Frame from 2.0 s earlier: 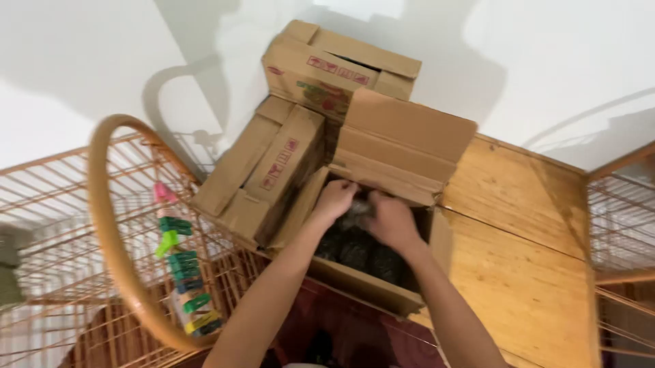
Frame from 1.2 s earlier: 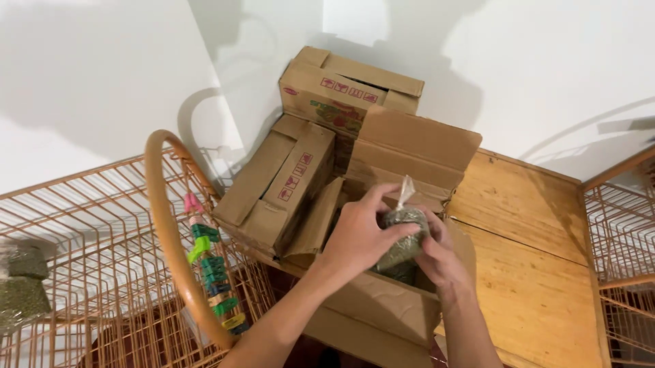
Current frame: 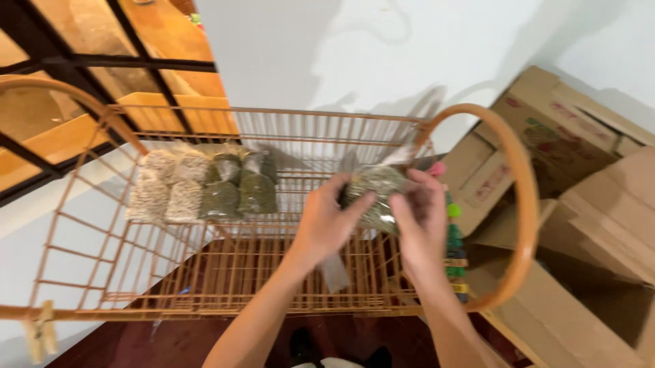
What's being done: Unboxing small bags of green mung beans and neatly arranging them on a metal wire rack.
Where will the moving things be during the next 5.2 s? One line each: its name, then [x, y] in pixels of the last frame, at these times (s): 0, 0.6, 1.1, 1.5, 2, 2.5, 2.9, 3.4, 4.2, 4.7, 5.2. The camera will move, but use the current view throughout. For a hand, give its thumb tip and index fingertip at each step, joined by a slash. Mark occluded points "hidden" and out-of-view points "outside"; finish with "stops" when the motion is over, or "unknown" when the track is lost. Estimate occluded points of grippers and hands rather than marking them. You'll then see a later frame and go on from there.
small bag of green mung beans: [377, 196] [303, 192] [300, 176] [296, 172] [294, 167] [300, 167] [283, 162] stops
left hand: [374, 196]/[363, 184] [283, 188]/[278, 174] [296, 188]/[296, 168] [292, 187]/[294, 162] [294, 187]/[292, 158] [301, 191]/[297, 158] [323, 191]/[319, 159] [646, 331]/[647, 323] [517, 257]/[523, 222] [493, 255]/[502, 246] [540, 240]/[517, 248]
right hand: [396, 199]/[413, 176] [317, 184]/[317, 180] [310, 174]/[313, 166] [305, 180]/[302, 163] [300, 188]/[303, 162] [306, 200]/[306, 168] [317, 229]/[327, 182] unknown

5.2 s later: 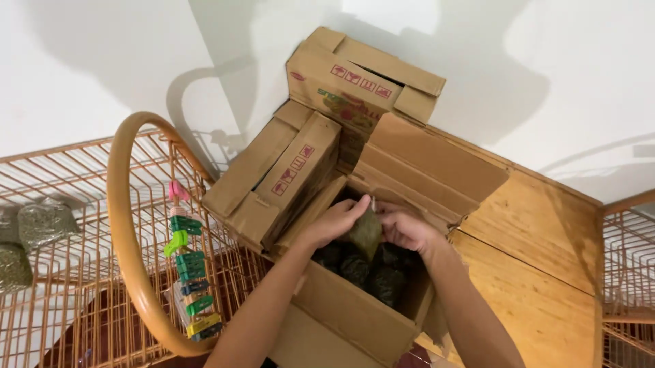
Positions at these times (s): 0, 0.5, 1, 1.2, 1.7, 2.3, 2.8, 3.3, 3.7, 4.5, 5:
small bag of green mung beans: [365, 231] [367, 227] [364, 235] [314, 281] [56, 317] [97, 251] [96, 247] [74, 242] [71, 245] [58, 250] [58, 250]
left hand: [369, 201]/[363, 210] [379, 235]/[360, 212] [372, 278]/[359, 203] [335, 324]/[329, 258] [39, 341]/[101, 297] [68, 252]/[67, 233] [88, 250]/[83, 244] [73, 257]/[47, 226] [86, 273]/[54, 232] [68, 270]/[53, 235] outside
right hand: [377, 218]/[366, 209] [375, 214]/[364, 207] [368, 222]/[371, 199] [307, 290]/[315, 219] [58, 284]/[85, 259] [101, 232]/[114, 220] [95, 230]/[103, 226] [85, 228]/[89, 218] [78, 239]/[80, 210] [81, 249]/[83, 219] outside

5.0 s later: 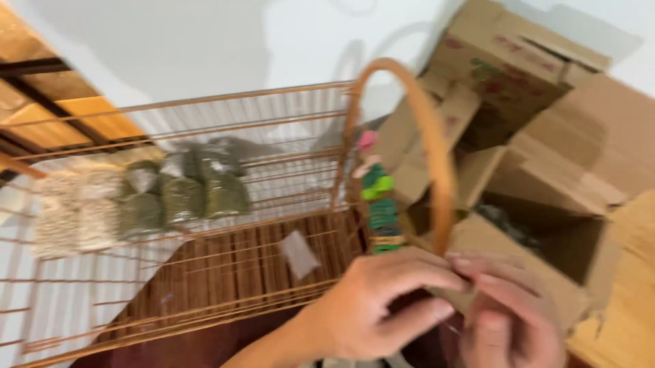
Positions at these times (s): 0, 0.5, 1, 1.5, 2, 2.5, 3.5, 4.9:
small bag of green mung beans: hidden hidden hidden hidden hidden [512, 210] [640, 206] [276, 170]
left hand: [445, 307]/[451, 288] [581, 239]/[582, 227] [471, 213]/[472, 213] [458, 216]/[459, 216] [458, 217]/[459, 199] [528, 225]/[501, 196] outside/[629, 165] [264, 174]/[250, 158]
right hand: [489, 308]/[482, 275] [615, 197]/[604, 192] [473, 220]/[472, 219] [453, 226]/[452, 228] [473, 213]/[470, 212] [535, 186]/[525, 191] outside/[626, 186] [285, 159]/[291, 158]

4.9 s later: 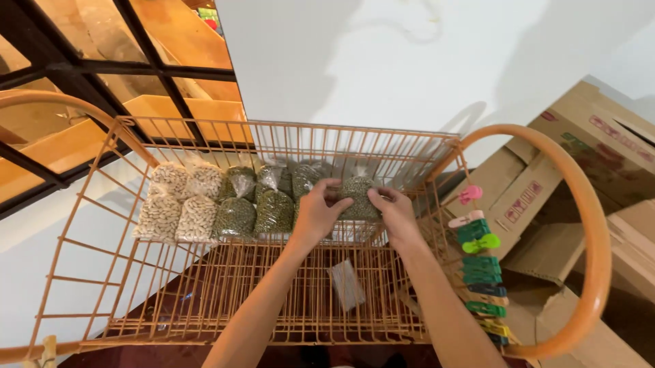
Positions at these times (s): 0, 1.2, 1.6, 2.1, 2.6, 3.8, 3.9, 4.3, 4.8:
small bag of green mung beans: [358, 198] [348, 186] [350, 185] [348, 182] [341, 191] stops
left hand: [351, 201]/[338, 182] [341, 198]/[338, 173] [340, 197]/[334, 173] [355, 205]/[345, 174] [354, 201]/[365, 165] [592, 293]/[585, 287] [566, 294]/[561, 291] [515, 306]/[512, 302] [520, 321]/[518, 304]
right hand: [371, 191]/[372, 189] [356, 197]/[356, 175] [357, 195]/[354, 173] [352, 212]/[349, 173] [378, 222]/[373, 180] [612, 300]/[604, 285] [587, 306]/[579, 296] [540, 319]/[536, 315] [551, 331]/[549, 324]

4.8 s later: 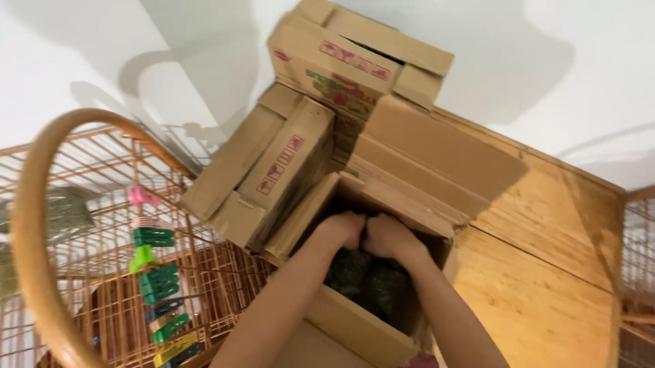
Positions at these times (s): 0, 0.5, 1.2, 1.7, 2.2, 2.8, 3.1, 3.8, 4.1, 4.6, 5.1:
small bag of green mung beans: hidden [375, 222] [365, 221] [367, 212] [360, 230] outside outside [58, 268] [90, 241] [86, 230] [73, 225]
left hand: [349, 246]/[353, 227] [375, 248]/[370, 211] [372, 200]/[359, 184] [370, 219]/[343, 173] [358, 246]/[351, 181] outside outside [34, 273]/[9, 243] [73, 250]/[52, 228] [76, 240]/[54, 223] [100, 252]/[55, 208]
right hand: [369, 247]/[374, 239] [384, 205]/[376, 216] [370, 211]/[383, 191] [374, 209]/[381, 191] [372, 227]/[373, 189] outside/[327, 306] outside [72, 241]/[103, 230] [100, 219]/[126, 211] [97, 216]/[122, 209] [78, 222]/[86, 186]

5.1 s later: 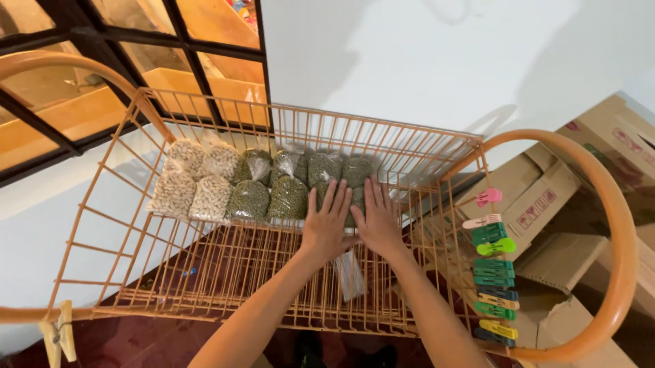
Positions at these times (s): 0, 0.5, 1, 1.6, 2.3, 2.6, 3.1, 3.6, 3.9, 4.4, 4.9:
small bag of green mung beans: hidden hidden hidden hidden hidden hidden hidden [538, 305] [579, 305] [642, 302] outside
left hand: [363, 235]/[350, 186] [358, 236]/[359, 187] [357, 248]/[362, 191] [651, 352]/outside outside [554, 293]/[546, 290] [516, 298]/[508, 296] [518, 306]/[511, 299] [561, 311]/[546, 285] [651, 294]/[625, 254] outside
right hand: [352, 203]/[366, 177] [351, 222]/[366, 189] [359, 232]/[375, 196] outside outside [568, 302]/[558, 291] [522, 313]/[516, 304] [559, 310]/[538, 292] [595, 314]/[594, 297] [652, 319]/outside outside

